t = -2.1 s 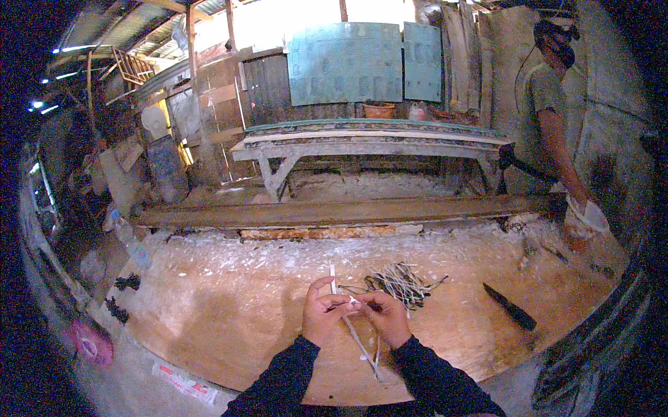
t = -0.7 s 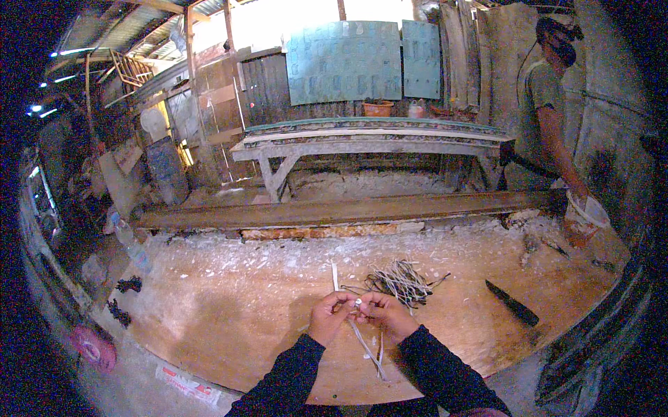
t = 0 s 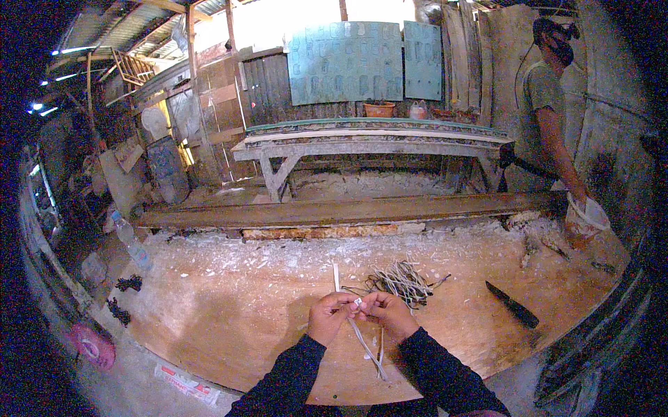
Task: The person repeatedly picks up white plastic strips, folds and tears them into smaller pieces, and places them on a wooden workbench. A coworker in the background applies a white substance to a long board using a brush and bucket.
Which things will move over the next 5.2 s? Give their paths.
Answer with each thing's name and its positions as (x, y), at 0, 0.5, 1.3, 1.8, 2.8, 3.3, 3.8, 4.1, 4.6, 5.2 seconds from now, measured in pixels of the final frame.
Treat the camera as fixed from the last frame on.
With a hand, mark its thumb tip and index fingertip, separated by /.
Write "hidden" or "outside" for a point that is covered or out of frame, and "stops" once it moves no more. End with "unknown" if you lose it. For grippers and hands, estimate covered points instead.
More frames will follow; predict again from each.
left hand: (355, 306)/(355, 300) (354, 306)/(355, 300) (357, 311)/(358, 305) (353, 307)/(354, 304) (346, 301)/(347, 297) (352, 305)/(353, 302) (345, 304)/(346, 302) (345, 302)/(346, 302) (357, 311)/(358, 301) (330, 290)/(328, 290)
right hand: (362, 306)/(362, 305) (363, 305)/(360, 304) (361, 311)/(362, 308) (358, 311)/(356, 305) (359, 311)/(357, 294) (358, 313)/(355, 307) (354, 318)/(355, 318) (352, 319)/(354, 319) (376, 292)/(373, 291) (383, 293)/(377, 282)

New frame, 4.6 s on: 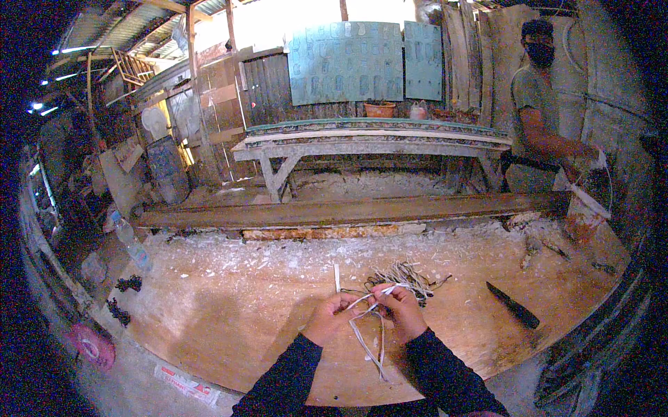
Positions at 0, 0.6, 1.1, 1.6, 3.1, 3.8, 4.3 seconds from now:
left hand: (358, 312)/(359, 302) (331, 291)/(329, 291) (350, 308)/(349, 310) (346, 303)/(341, 301) (347, 304)/(342, 304) (344, 304)/(344, 301) (363, 333)/(361, 329)
right hand: (377, 293)/(375, 291) (384, 294)/(378, 282) (380, 298)/(383, 283) (395, 287)/(393, 278) (392, 285)/(391, 278) (367, 321)/(368, 317) (391, 286)/(388, 277)

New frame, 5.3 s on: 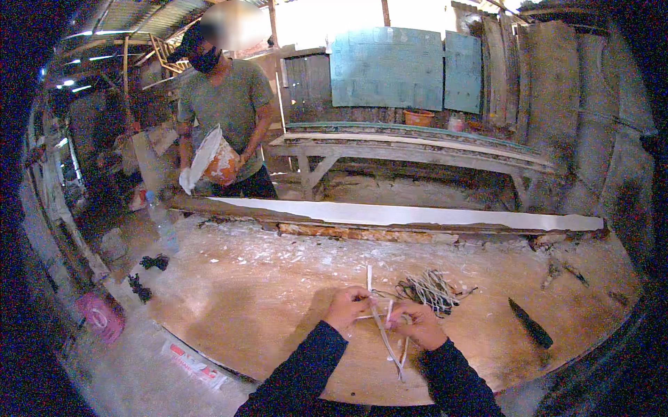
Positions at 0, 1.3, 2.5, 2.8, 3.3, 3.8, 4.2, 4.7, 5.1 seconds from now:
white plastic strip: (384, 309) (366, 307) (404, 304) (373, 302) (370, 310) (407, 309) (409, 312) (379, 300) (362, 313)
left hand: (373, 301)/(373, 299) (360, 290)/(354, 291) (391, 321)/(387, 321) (358, 285)/(351, 287) (363, 294)/(362, 293) (397, 329)/(396, 327) (399, 338)/(397, 337) (359, 290)/(353, 291) (356, 290)/(353, 291)
right hand: (390, 328)/(390, 325) (386, 330)/(381, 326) (418, 292)/(420, 289) (391, 320)/(389, 314) (379, 334)/(378, 328) (416, 297)/(422, 301) (416, 293)/(418, 289) (395, 312)/(397, 309) (371, 341)/(366, 334)

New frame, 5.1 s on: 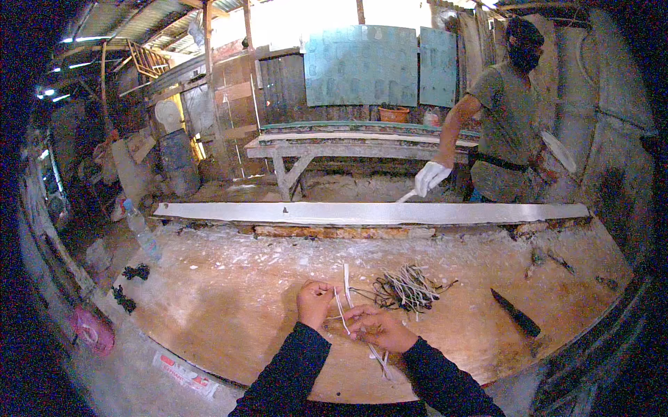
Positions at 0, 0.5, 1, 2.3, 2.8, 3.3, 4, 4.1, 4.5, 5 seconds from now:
white plastic strip: (341, 312) (360, 298) (343, 299) (396, 272) hidden hidden hidden hidden hidden hidden
long white plastic strip: (354, 311) (354, 311) (354, 311) (354, 311) (366, 314) (367, 297) (379, 278) (385, 277) (402, 274) (403, 273)
left hand: (335, 289)/(332, 291) (342, 295)/(341, 294) (321, 285)/(316, 284) (341, 299)/(347, 290) (352, 309)/(354, 307) (341, 292)/(342, 289) (333, 288)/(338, 279) (334, 288)/(339, 280) (335, 292)/(342, 283) (338, 294)/(340, 289)
right hand: (353, 339)/(347, 333) (374, 312)/(375, 311) (362, 316)/(364, 317) (404, 290)/(407, 289) (384, 302)/(389, 294) (373, 309)/(375, 306) (445, 265)/(440, 274) (453, 262)/(446, 268) (467, 259)/(458, 253) (465, 262)/(458, 255)

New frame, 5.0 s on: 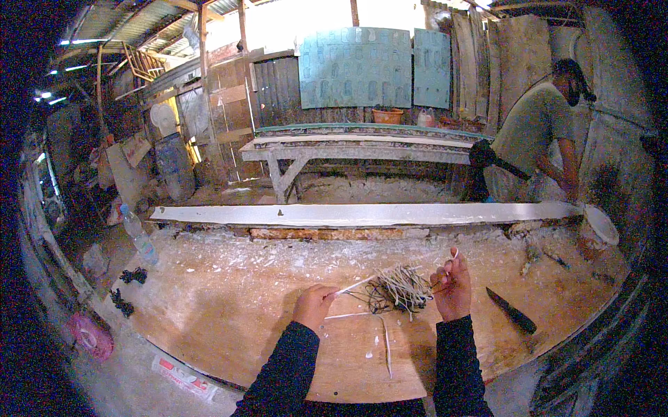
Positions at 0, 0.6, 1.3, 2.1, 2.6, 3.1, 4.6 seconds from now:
long white plastic strip: (391, 271) (374, 259) (369, 261) (330, 270) (330, 272) (320, 280) (334, 274)
left hand: (333, 295)/(335, 289) (358, 306)/(363, 305) (358, 305)/(360, 303) (354, 298)/(357, 301) (350, 296)/(353, 296) (354, 300)/(356, 300) (356, 304)/(352, 302)
right hand: (458, 261)/(452, 254) (366, 310)/(368, 307) (364, 308)/(366, 307) (364, 309)/(364, 307) (363, 315)/(359, 304) (367, 305)/(366, 305) (362, 313)/(364, 313)

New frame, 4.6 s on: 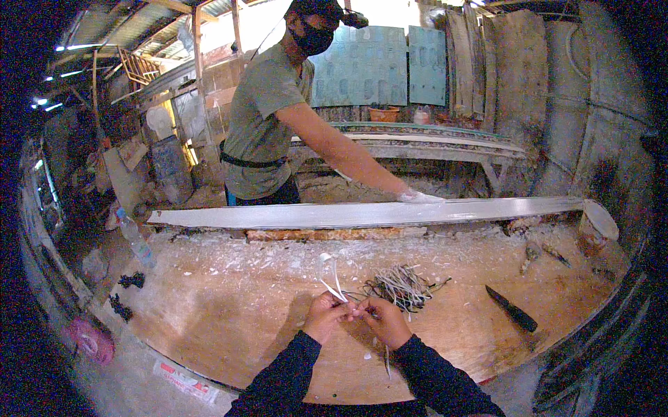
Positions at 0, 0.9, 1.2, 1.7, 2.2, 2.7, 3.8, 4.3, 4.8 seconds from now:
long white plastic strip: (331, 275) (358, 271) (369, 271) (363, 267) (369, 266) (390, 279) (377, 287) (376, 287) (371, 290)
right hand: (360, 314)/(362, 314) (364, 309)/(364, 304) (364, 308)/(364, 300) (363, 308)/(364, 307) (364, 320)/(361, 315) (367, 310)/(365, 307) stops

